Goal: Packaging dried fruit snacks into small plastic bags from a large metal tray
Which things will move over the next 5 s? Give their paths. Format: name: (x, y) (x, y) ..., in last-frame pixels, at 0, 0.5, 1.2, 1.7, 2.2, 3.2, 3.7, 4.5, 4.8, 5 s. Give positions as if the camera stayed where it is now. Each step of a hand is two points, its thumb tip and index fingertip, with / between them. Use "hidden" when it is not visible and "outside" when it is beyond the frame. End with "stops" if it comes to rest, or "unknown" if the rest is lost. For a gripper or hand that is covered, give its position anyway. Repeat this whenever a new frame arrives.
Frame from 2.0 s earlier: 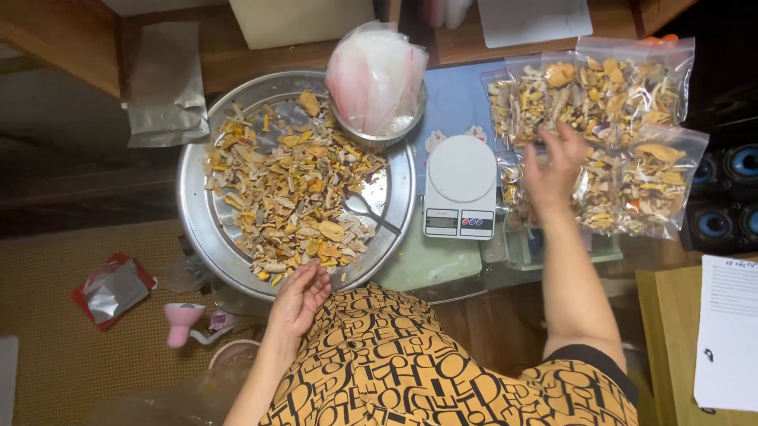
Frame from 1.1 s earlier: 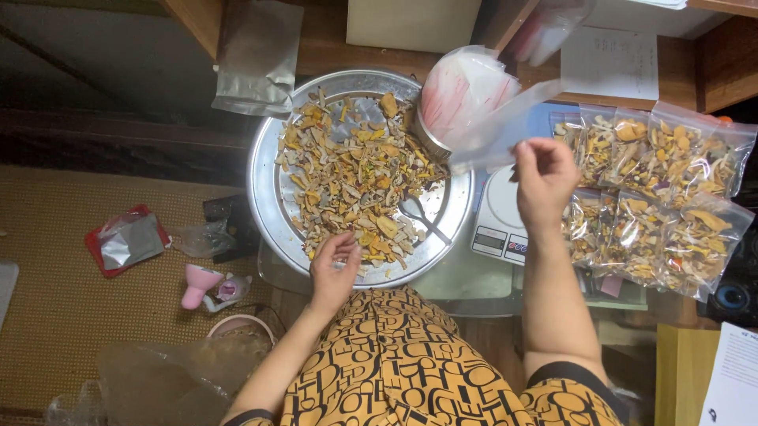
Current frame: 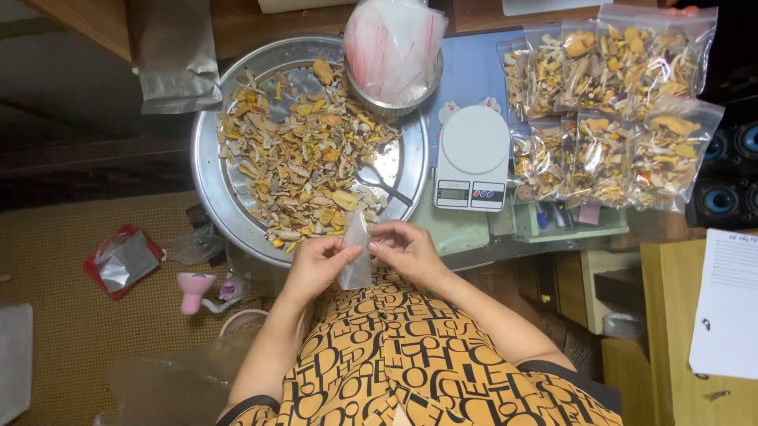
small clear zip bag: (356, 251) (399, 260) (336, 231) (292, 230) (290, 242) (304, 228) (305, 226) (324, 221) (315, 224) (315, 224)
metal spoon: (383, 185) (383, 185) (383, 185) (383, 185) (389, 191) (386, 200) (378, 192) (350, 217) (405, 176) (383, 189)
left hand: (359, 252)/(351, 260) (396, 248)/(394, 261) (333, 251)/(336, 246) (296, 251)/(307, 251) (303, 257)/(308, 253) (321, 237)/(322, 235) (320, 235)/(320, 232) (322, 229)/(319, 227) (311, 234)/(308, 232) (311, 234)/(307, 231)
right hand: (371, 247)/(372, 230) (402, 236)/(399, 231) (364, 244)/(358, 234) (348, 238)/(343, 221) (408, 217)/(411, 209) (395, 192)/(392, 196) (396, 180)/(389, 182) (357, 221)/(350, 211) (412, 177)/(410, 172) (391, 188)/(388, 185)

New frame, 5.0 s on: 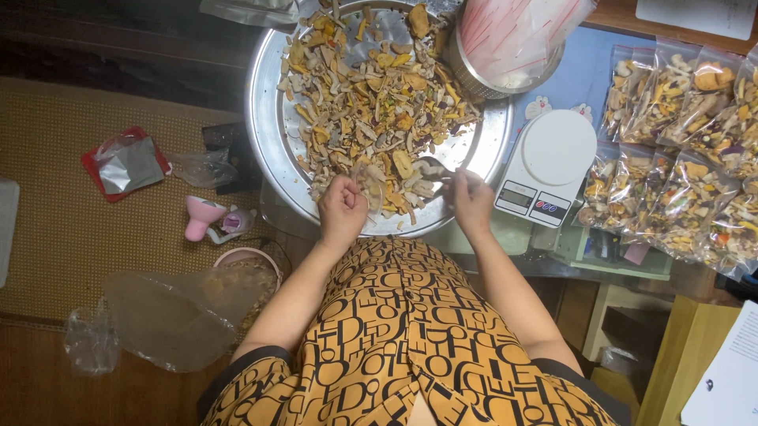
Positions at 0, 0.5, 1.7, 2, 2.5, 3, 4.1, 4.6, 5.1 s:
small clear zip bag: (366, 189) (367, 189) (373, 190) (374, 189) (379, 191) (385, 196) (360, 193) (381, 192) (360, 196)
metal spoon: (442, 173) (431, 172) (470, 153) (433, 165) (430, 170) (400, 200) (420, 173) (408, 191) (487, 148)
left hand: (358, 198)/(356, 195) (360, 197)/(359, 194) (363, 198)/(362, 195) (364, 197)/(363, 194) (366, 198)/(365, 194) (375, 197)/(374, 194) (349, 199)/(346, 196) (371, 195)/(369, 191) (346, 202)/(343, 197)
right hand: (456, 175)/(452, 170) (452, 167)/(444, 164) (482, 164)/(480, 154) (440, 168)/(436, 161) (456, 167)/(448, 164) (414, 216)/(403, 203) (444, 171)/(438, 165) (422, 197)/(416, 186) (498, 161)/(502, 151)

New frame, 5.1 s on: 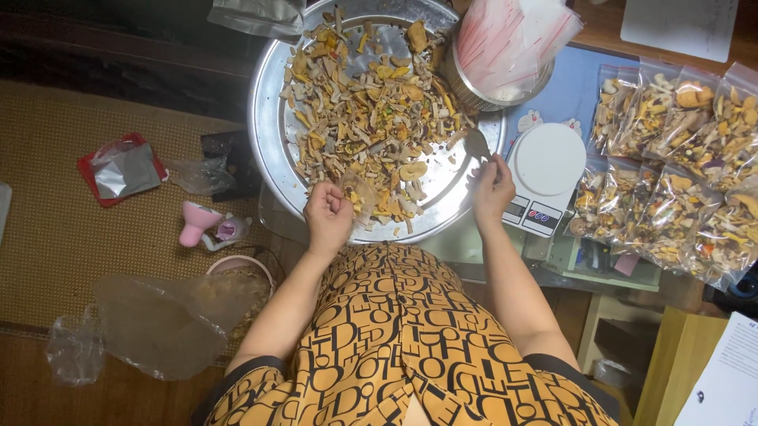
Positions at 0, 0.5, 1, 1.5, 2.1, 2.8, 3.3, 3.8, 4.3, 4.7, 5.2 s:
small clear zip bag: (359, 196) (362, 196) (373, 195) (380, 194) (363, 193) (377, 193) (380, 199) (362, 195) (362, 196) (369, 195) (360, 197)
metal spoon: (482, 151) (417, 178) (432, 176) (382, 201) (443, 149) (433, 169) (387, 191) (461, 163) (414, 189) (432, 172) (406, 185)
left hand: (344, 202)/(342, 198) (347, 204)/(344, 199) (364, 199)/(361, 194) (366, 200)/(364, 197) (347, 198)/(346, 194) (361, 196)/(358, 193) (364, 198)/(361, 196) (348, 197)/(344, 195) (345, 198)/(343, 195) (352, 200)/(349, 197) (346, 198)/(343, 195)
right hand: (493, 164)/(496, 155) (435, 175)/(428, 168) (457, 175)/(448, 169) (398, 215)/(387, 208) (458, 161)/(454, 150) (460, 168)/(449, 163) (401, 206)/(393, 192) (472, 180)/(472, 167) (429, 185)/(423, 180) (456, 172)/(447, 166) (435, 205)/(425, 192)

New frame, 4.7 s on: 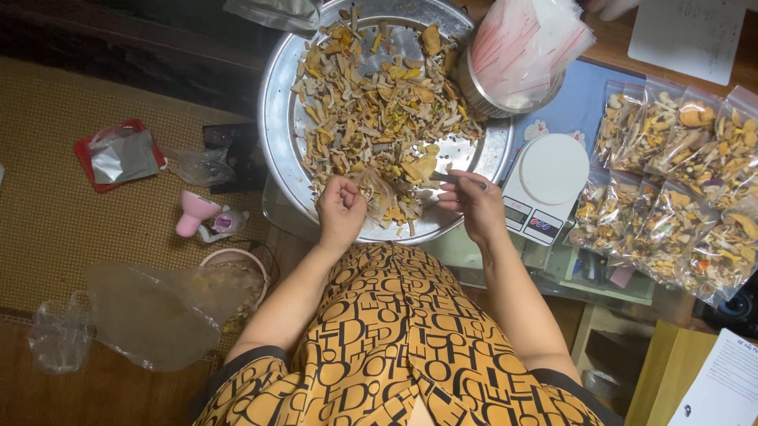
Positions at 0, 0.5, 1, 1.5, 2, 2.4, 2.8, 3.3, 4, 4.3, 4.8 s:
small clear zip bag: (374, 195) (366, 197) (351, 195) (437, 213) (551, 162) (548, 175) (548, 175) (555, 170) (430, 226) (428, 230) (436, 233)
metal spoon: (438, 176) (415, 187) (429, 182) (435, 176) stops
left hand: (358, 199)/(356, 195) (353, 196)/(351, 192) (343, 178)/(327, 171) (444, 227)/(444, 216) (412, 202)/(411, 188) (393, 194)/(387, 182) (388, 193)/(382, 181) (389, 196)/(384, 185) (427, 206)/(433, 208) (436, 217)/(441, 212) (442, 225)/(447, 220)
right hand: (462, 179)/(454, 172) (442, 208)/(433, 194) (459, 192)/(463, 187) (468, 211)/(460, 195) (569, 195)/(573, 189) (548, 231)/(555, 230) (546, 239)/(548, 235) (555, 206)/(559, 206) (477, 226)/(477, 220) (476, 233)/(484, 221) (467, 237)/(472, 231)

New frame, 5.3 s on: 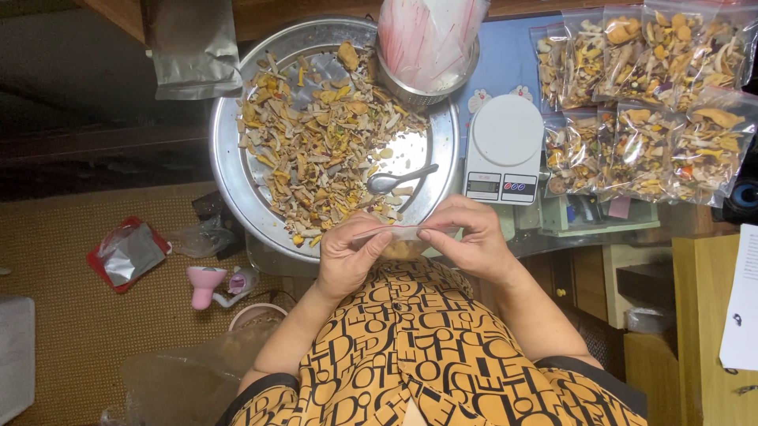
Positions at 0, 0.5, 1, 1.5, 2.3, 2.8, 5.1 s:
small clear zip bag: (400, 243) (398, 248) (396, 241) (394, 242) (381, 239) (389, 249) hidden
left hand: (391, 235)/(393, 230) (397, 239)/(398, 237) (390, 235)/(388, 227) (384, 232)/(387, 231) (372, 241)/(374, 226) (396, 243)/(398, 235) (383, 245)/(375, 233)
right hand: (422, 234)/(421, 230) (406, 242)/(400, 242) (420, 226)/(419, 227) (416, 227)/(417, 228) (418, 230)/(417, 229) (426, 247)/(426, 249) unknown

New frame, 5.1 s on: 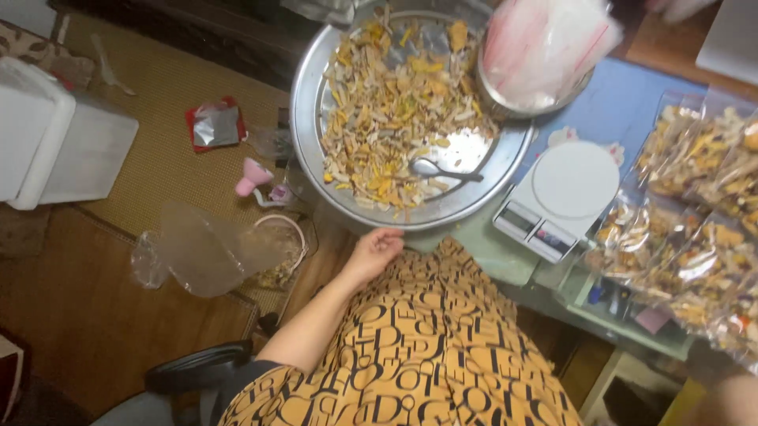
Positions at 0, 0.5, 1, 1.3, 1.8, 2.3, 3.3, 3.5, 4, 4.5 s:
small clear zip bag: hidden hidden hidden hidden (575, 67) (583, 84) (495, 121) (475, 129) (388, 160) (377, 174)
left hand: (401, 242)/(400, 227) (361, 213)/(361, 203) (367, 220)/(368, 212) (362, 218)/(366, 207) (368, 233)/(373, 222) (392, 234)/(396, 229) (409, 224)/(410, 215) (415, 223)/(408, 206) (396, 199)/(392, 186) (393, 203)/(390, 205)

